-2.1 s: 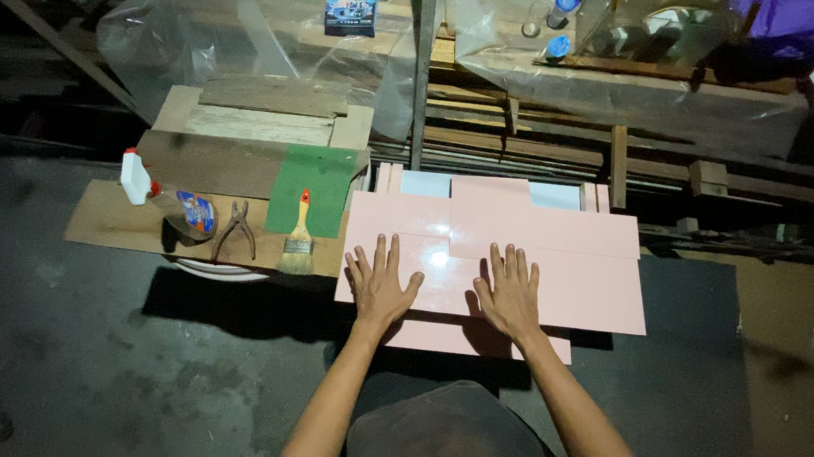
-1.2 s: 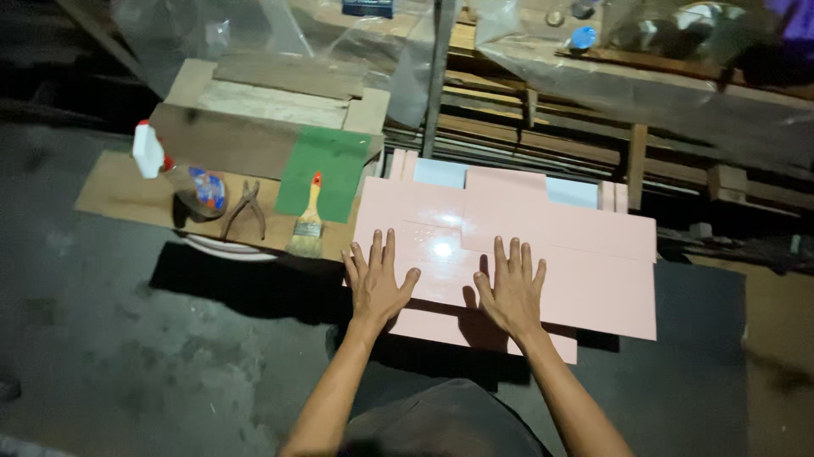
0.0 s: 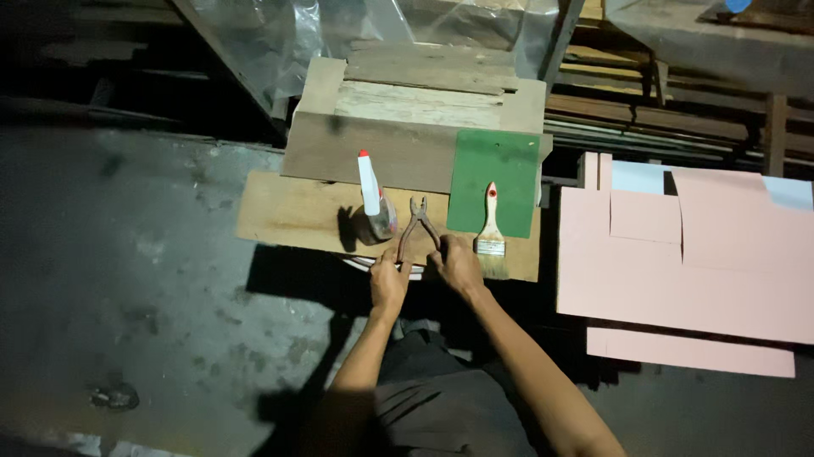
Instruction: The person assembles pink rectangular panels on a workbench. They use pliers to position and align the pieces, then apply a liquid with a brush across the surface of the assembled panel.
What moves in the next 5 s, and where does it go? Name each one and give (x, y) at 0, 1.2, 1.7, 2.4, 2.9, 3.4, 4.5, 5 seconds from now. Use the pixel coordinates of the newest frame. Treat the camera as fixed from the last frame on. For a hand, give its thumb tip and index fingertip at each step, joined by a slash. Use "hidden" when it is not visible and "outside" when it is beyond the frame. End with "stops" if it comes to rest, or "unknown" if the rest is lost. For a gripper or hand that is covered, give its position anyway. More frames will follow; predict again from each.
rusty metal pliers: (418, 227) (646, 260) (761, 316) (813, 339) outside (800, 246) outside (702, 339)
small square pink sheet: (729, 221) (729, 221) (729, 221) (729, 221) (729, 221) (723, 212) (724, 256) (609, 282)
left hand: (409, 256)/(397, 249) (581, 289)/(569, 276) (672, 333)/(662, 333) (676, 330)/(653, 316) (645, 240)/(618, 218) (642, 249)/(619, 225) (649, 296)/(623, 269) (550, 323)/(530, 295)
right hand: (434, 254)/(443, 240) (622, 291)/(621, 276) (703, 321)/(671, 310) (749, 353)/(723, 321) outside/(778, 282) (800, 259)/(762, 251) (768, 312)/(762, 297) (683, 338)/(678, 318)

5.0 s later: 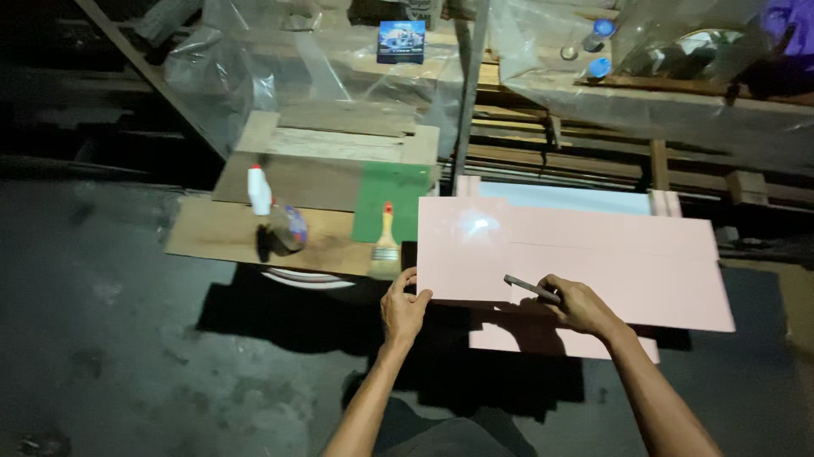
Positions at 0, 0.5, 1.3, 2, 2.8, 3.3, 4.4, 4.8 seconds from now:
rusty metal pliers: (533, 289) (449, 290) (403, 220) (409, 222) (407, 208) (411, 214) (378, 216) (366, 193)
paintbrush with red-tipped handle: (385, 244) (385, 244) (385, 244) (385, 244) (379, 227) (383, 209) (344, 213) (330, 178)
spray bottle with white trigger: (280, 218) (280, 218) (280, 218) (280, 218) (280, 218) (280, 218) (285, 192) (299, 128)
small square pink sheet: (464, 249) (379, 245) (356, 195) (356, 194) (353, 185) stops
left hand: (429, 293)/(415, 271) (352, 284)/(343, 263) (331, 230)/(326, 217) (362, 236)/(363, 210) (393, 253)/(375, 240) (392, 233)/(387, 226) (308, 220)/(292, 216) (308, 154)/(305, 148)
right hand: (545, 305)/(542, 289) (457, 306)/(458, 290) (408, 230)/(416, 223) (431, 231)/(429, 227) (418, 221)/(421, 218) (401, 232)/(410, 230) (365, 234)/(374, 235) (349, 208)/(357, 209)

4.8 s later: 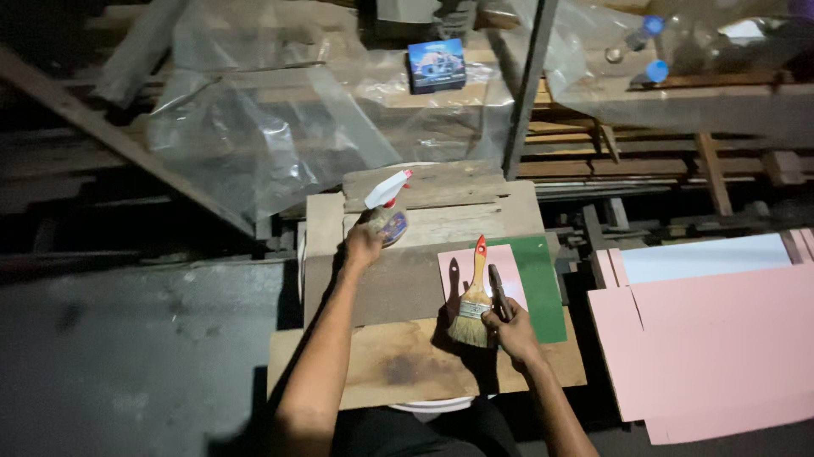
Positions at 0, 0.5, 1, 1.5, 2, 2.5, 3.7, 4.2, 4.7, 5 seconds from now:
rusty metal pliers: (499, 292) (498, 260) (500, 215) (510, 226) (542, 321) (630, 377) (796, 365) outside outside outside
paintbrush with red-tipped handle: (474, 296) (471, 255) (481, 210) (478, 218) stops
left hand: (386, 234)/(377, 224) (385, 228)/(372, 202) (388, 282)/(378, 262) (421, 303)/(410, 280) (482, 316)/(466, 282) (635, 402)/(618, 404) (677, 353)/(650, 331) (684, 334)/(652, 302) (714, 328)/(685, 298) (713, 327)/(687, 298)
right hand: (484, 314)/(491, 312) (480, 277)/(484, 273) (480, 222)/(484, 227) (503, 234)/(499, 234) (539, 334)/(524, 330) (645, 386)/(609, 373) (813, 376)/(772, 360) outside outside outside

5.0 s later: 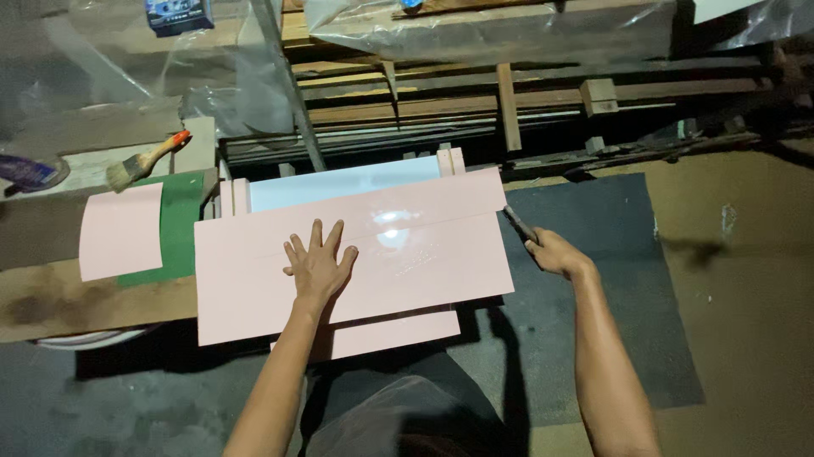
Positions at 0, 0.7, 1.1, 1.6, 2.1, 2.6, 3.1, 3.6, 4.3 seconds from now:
rusty metal pliers: (521, 226) (530, 227) (542, 223) (557, 213) (475, 258) (392, 298) (329, 296) (213, 300) (220, 325)
long narrow pink strip: (376, 212) (390, 209) (391, 209) (375, 195) (266, 240) (206, 269) (148, 283) (59, 281) (73, 304)
left hand: (355, 249)/(340, 222) (316, 239)/(280, 222) (273, 241)/(256, 239) (217, 237)/(194, 233) (136, 281)/(115, 275) (60, 308)/(42, 301) (54, 338)/(8, 324) outside outside
right hand: (527, 243)/(529, 244) (527, 238)/(522, 235) (537, 235)/(532, 233) (551, 231)/(550, 228) (471, 271)/(469, 266) (384, 327)/(389, 318) (330, 326)/(331, 306) (208, 330)/(220, 310) (210, 343)/(226, 328)

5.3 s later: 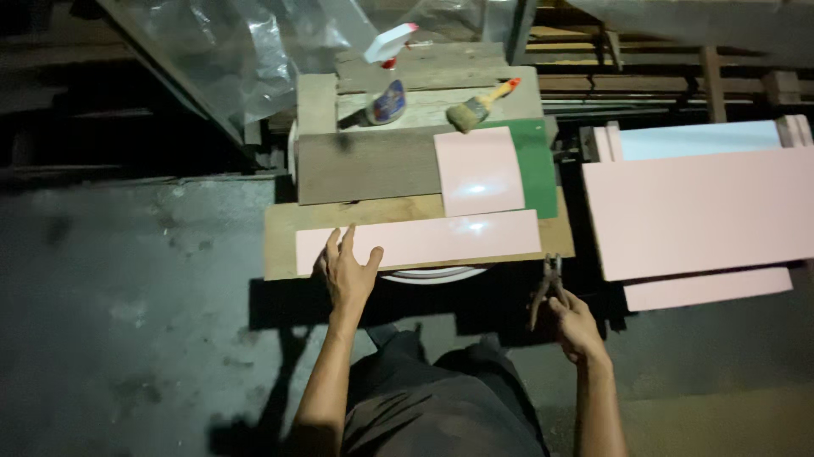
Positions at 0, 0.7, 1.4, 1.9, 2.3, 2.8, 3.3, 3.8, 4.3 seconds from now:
rusty metal pliers: (549, 287) (690, 308) (758, 293) (800, 273) outside (807, 257) outside outside outside
large pink rectangular panel: (712, 213) (712, 213) (712, 213) (712, 213) (682, 193) (687, 193) (661, 194) (660, 191) (682, 189)
left hand: (381, 253)/(354, 227) (566, 265)/(538, 239) (606, 228)/(573, 209) (617, 248)/(569, 234) (593, 252)/(551, 240) (601, 250)/(555, 242) (569, 235)/(547, 239) (557, 235)/(542, 241) (600, 236)/(575, 245)
right hand: (552, 297)/(543, 289) (698, 319)/(677, 311) (768, 303)/(747, 295) outside/(796, 278) outside outside/(806, 260) outside/(807, 265) (802, 259)/(800, 265) outside

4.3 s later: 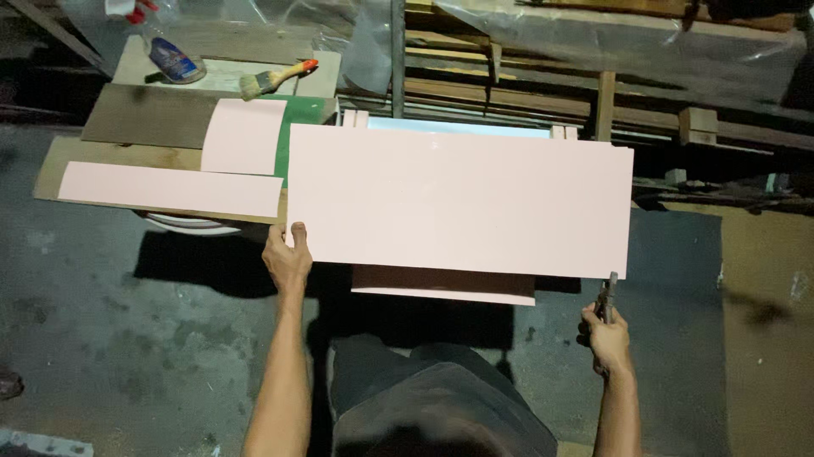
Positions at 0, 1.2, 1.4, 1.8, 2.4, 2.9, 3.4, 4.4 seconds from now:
rusty metal pliers: (608, 300) (440, 338) (428, 327) (377, 307) (302, 297) (296, 266) (298, 266) (297, 278)
large pink rectangular panel: (458, 202) (285, 231) (267, 231) (223, 209) (181, 205) (177, 180) (177, 182) (172, 189)
left hand: (298, 222)/(289, 229) (117, 243)/(123, 249) (102, 250)/(110, 256) (59, 230)/(74, 236) (46, 218)/(63, 224) (51, 192)/(67, 199) (53, 192)/(70, 199) (52, 200)/(65, 204)
right hand: (584, 311)/(586, 313) (417, 350)/(425, 349) (402, 345)/(411, 344) (352, 326)/(364, 324) (278, 312)/(291, 311) (272, 282)/(286, 283) (275, 281)/(289, 283) (272, 288)/(290, 289)

